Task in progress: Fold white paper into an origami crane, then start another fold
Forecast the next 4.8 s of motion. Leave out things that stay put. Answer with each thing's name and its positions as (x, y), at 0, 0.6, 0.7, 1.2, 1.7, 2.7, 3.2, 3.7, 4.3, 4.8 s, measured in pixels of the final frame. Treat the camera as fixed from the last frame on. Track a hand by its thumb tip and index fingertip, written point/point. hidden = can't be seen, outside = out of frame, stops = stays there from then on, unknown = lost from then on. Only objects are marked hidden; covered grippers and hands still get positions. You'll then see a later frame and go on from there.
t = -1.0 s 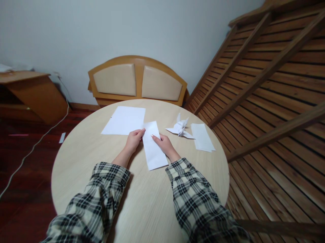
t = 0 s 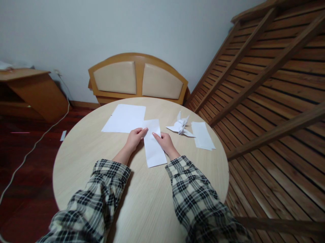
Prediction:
folded white paper sheet: (154, 144) (151, 147) (151, 148) (151, 146) (151, 151) (152, 165) (147, 170) (147, 168) (148, 165) (149, 164)
right hand: (153, 134)/(154, 140) (149, 137)/(152, 143) (149, 137)/(152, 143) (150, 136)/(153, 142) (159, 128)/(158, 130) (159, 132)/(156, 136) (153, 140)/(155, 144) (153, 138)/(154, 143) (155, 136)/(160, 141) (156, 134)/(160, 139)

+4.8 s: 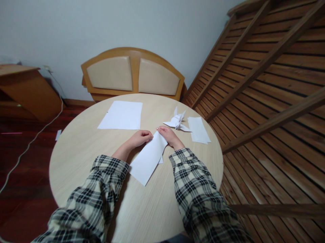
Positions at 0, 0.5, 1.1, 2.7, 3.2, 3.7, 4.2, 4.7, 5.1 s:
folded white paper sheet: (149, 157) (150, 154) (150, 151) (151, 141) (153, 138) (152, 137) (149, 139) (141, 151) (140, 152)
left hand: (151, 140)/(152, 141) (151, 139)/(151, 142) (150, 139)/(149, 142) (141, 138)/(138, 141) (135, 138)/(134, 141) (131, 135)/(130, 137) (131, 123)/(132, 125) (149, 131)/(150, 135) (149, 134)/(148, 137)
right hand: (155, 129)/(159, 134) (158, 126)/(162, 132) (160, 124)/(163, 130) (167, 122)/(166, 127) unknown

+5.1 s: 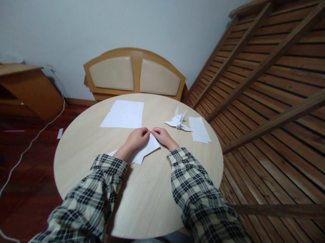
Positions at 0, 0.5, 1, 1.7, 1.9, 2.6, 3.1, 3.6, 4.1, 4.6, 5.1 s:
folded white paper sheet: (141, 151) (141, 151) (144, 148) (149, 141) (149, 140) (152, 137) (154, 136) (156, 136) (158, 133) (154, 147) (147, 156)
left hand: (150, 133)/(149, 136) (149, 133)/(149, 136) (147, 134)/(147, 137) (143, 135)/(142, 137) (142, 136)/(141, 137) (137, 134)/(136, 136) (136, 134)/(135, 136) (137, 133)/(135, 136) (128, 127)/(128, 129) (149, 132)/(149, 135) (154, 134)/(153, 139)
right hand: (150, 131)/(153, 136) (151, 131)/(153, 136) (155, 127)/(156, 132) (165, 123)/(164, 127) (166, 123)/(165, 127) (169, 122)/(168, 126) (172, 122)/(170, 126) (174, 122)/(172, 125) (176, 122)/(174, 125) (166, 126)/(167, 129) (155, 130)/(157, 134)

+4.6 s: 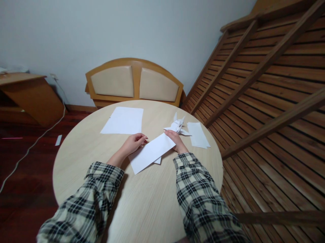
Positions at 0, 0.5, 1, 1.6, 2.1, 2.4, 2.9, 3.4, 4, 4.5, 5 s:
folded white paper sheet: (152, 153) (145, 162) (142, 165) (142, 163) (144, 160) (146, 154) (148, 150) (152, 145) (155, 142) (155, 140) (157, 135)
left hand: (147, 138)/(148, 141) (152, 139)/(151, 145) (150, 140)/(149, 144) (149, 141)/(148, 143) (148, 142)/(146, 145) (146, 143)/(145, 145) (144, 143)/(143, 145) (143, 142)/(141, 143) (138, 140)/(137, 141) (137, 137)/(136, 140) (132, 133)/(132, 126)
right hand: (164, 132)/(165, 134) (153, 136)/(155, 140) (150, 139)/(152, 143) (150, 138)/(153, 142) (154, 134)/(156, 139) (159, 131)/(159, 136) (162, 129)/(162, 134) (168, 127)/(167, 132) (173, 126)/(171, 130) (173, 126)/(171, 129) (176, 126)/(175, 127)

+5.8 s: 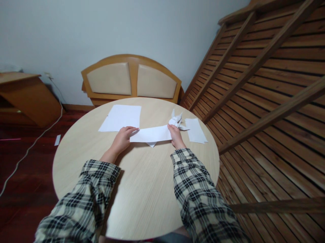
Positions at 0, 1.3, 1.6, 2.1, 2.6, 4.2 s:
folded white paper sheet: (151, 134) (148, 130) (147, 129) (147, 129) (145, 127) (139, 163)
left hand: (129, 138)/(139, 130) (137, 131)/(131, 140) (136, 130)/(132, 139) (130, 125)/(131, 135) (128, 125)/(129, 130) (137, 128)/(139, 136)
right hand: (167, 124)/(167, 128) (159, 127)/(160, 130) (161, 128)/(162, 130) (161, 128)/(162, 130) (160, 129)/(160, 130) (149, 141)/(149, 144)

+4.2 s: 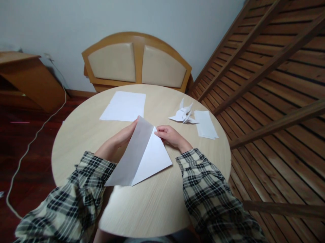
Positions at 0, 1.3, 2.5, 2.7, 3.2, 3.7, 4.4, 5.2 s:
folded white paper sheet: (142, 157) (143, 157) (146, 154) (151, 155) (152, 153) (152, 155) (153, 162) (147, 173)
right hand: (154, 134)/(154, 137) (158, 128)/(159, 130) (155, 125)/(156, 129) (155, 124)/(156, 130) (153, 126)/(155, 129) (153, 127)/(156, 127) (155, 126)/(158, 126) (154, 136)/(156, 139)

